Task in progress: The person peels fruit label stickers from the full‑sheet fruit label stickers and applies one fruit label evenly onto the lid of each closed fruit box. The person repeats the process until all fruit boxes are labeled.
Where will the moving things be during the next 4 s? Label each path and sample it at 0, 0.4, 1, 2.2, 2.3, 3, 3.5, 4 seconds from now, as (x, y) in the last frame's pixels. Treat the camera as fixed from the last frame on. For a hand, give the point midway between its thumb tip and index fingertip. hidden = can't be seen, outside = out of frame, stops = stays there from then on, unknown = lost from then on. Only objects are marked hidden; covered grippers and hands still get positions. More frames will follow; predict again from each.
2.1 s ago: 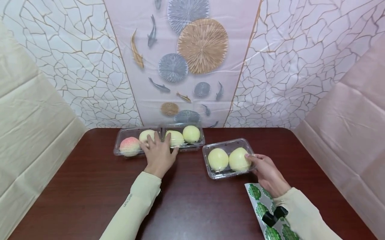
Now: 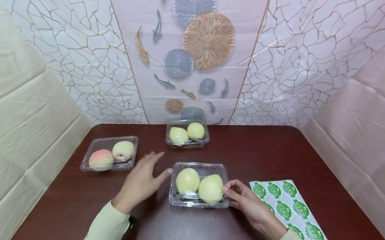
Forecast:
sheet of green fruit labels: (286, 210) (286, 210) (286, 210) (283, 206) (282, 206) (274, 205) (247, 214) (214, 206)
round green fruit label sticker: (290, 189) (290, 189) (290, 189) (289, 186) (288, 186) (275, 183) (227, 200) (202, 193)
left hand: (171, 162) (176, 187) (178, 196) (182, 198) (183, 199) (184, 196) (224, 209) (203, 201)
right hand: (226, 186) (226, 187) (227, 189) (286, 188) (286, 187) (274, 183) (228, 202) (223, 205)

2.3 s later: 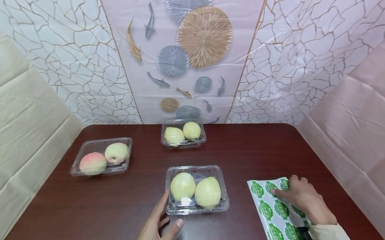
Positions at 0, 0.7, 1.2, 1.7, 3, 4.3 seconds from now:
sheet of green fruit labels: (283, 209) (276, 215) (241, 234) (218, 231) (217, 233) (213, 230)
round green fruit label sticker: (286, 185) (274, 184) (226, 206) (200, 198) (201, 201) (206, 203)
left hand: (180, 202) (181, 200) (222, 214) (201, 205) (201, 206) (209, 211)
right hand: (283, 186) (272, 183) (227, 206) (221, 209) (218, 212) (210, 214)

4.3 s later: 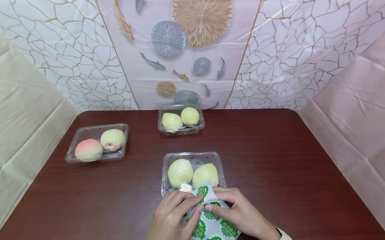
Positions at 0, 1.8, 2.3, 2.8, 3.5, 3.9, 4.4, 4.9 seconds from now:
sheet of green fruit labels: (211, 220) (262, 200) (265, 195) (262, 187) (260, 185) stops
round green fruit label sticker: (203, 193) (167, 180) (168, 179) (170, 177) (176, 177) (185, 182) (195, 188) (196, 186)
left hand: (207, 201) (162, 182) (163, 182) (165, 180) (172, 179) (179, 183) (195, 195) (200, 194)
right hand: (208, 204) (258, 176) (256, 174) (252, 166) (239, 174) (204, 194) (202, 197) (205, 195)

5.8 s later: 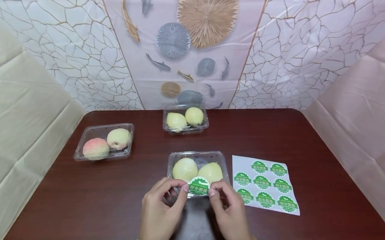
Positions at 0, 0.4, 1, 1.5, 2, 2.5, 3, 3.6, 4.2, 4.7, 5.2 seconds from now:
round green fruit label sticker: (199, 187) (198, 186) (197, 166) (198, 170) (198, 170) (197, 169) (198, 169) (197, 171) (197, 169) stops
left hand: (191, 184) (191, 184) (189, 167) (190, 171) (189, 171) (188, 167) (176, 167) (179, 174) stops
right hand: (212, 190) (211, 187) (209, 164) (211, 167) (210, 170) (218, 165) (226, 163) stops

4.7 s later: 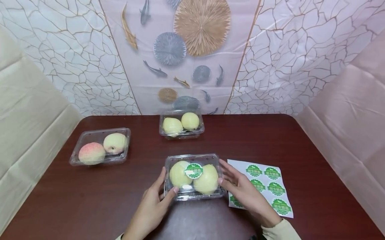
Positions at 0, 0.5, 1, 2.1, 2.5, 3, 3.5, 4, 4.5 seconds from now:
clear box of two yellow pears: (194, 177) (193, 176) (195, 171) (208, 154) (216, 151) (228, 146) (232, 140) (231, 137) (230, 131)
round green fruit label sticker: (194, 171) (193, 170) (195, 164) (209, 148) (217, 144) (231, 139) (234, 135) (233, 132) (232, 125)
left hand: (176, 174) (175, 174) (178, 169) (191, 156) (202, 157) (218, 151) (227, 150) (228, 161) (225, 152)
right hand: (221, 167) (221, 167) (221, 160) (231, 141) (237, 136) (249, 133) (255, 132) (247, 134) (245, 129)

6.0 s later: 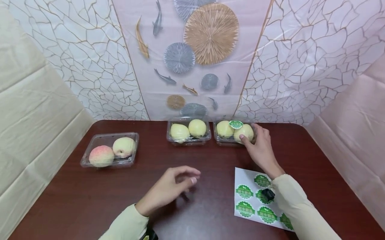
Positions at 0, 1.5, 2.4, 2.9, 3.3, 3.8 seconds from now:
clear box of two yellow pears: (188, 131) (188, 131) (186, 141) (188, 153) (190, 163) (196, 171)
left hand: (202, 176) (175, 138) (171, 149) (171, 165) (172, 176) (177, 184)
right hand: (249, 130) (210, 137) (209, 151) (214, 165) (217, 177) (226, 186)

